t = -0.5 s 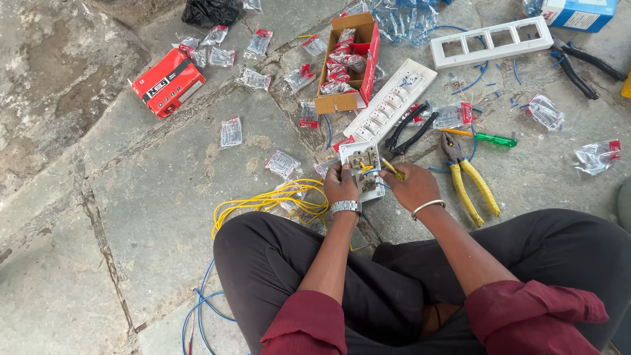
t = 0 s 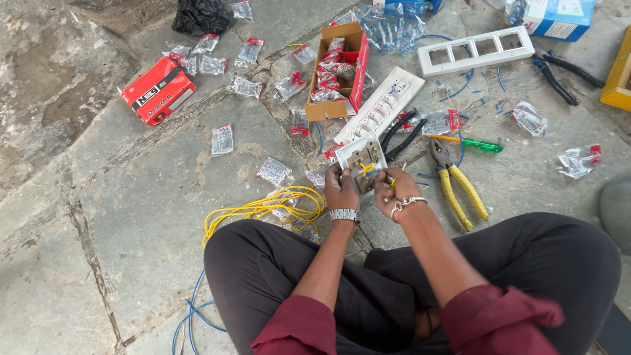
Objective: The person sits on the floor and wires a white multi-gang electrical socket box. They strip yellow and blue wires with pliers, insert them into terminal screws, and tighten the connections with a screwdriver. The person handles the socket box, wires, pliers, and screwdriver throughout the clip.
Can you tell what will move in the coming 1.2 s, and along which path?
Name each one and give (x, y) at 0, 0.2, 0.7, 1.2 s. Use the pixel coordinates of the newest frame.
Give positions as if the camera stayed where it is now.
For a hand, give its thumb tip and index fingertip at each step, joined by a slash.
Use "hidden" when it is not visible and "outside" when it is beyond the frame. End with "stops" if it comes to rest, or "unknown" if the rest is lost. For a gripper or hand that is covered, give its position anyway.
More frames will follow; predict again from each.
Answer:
small yellow screwdriver: (390, 181) (391, 189) (388, 168) (394, 153)
right hand: (386, 166)/(384, 173) (386, 165)/(380, 170) (378, 178)/(378, 160) (385, 163)/(400, 163)

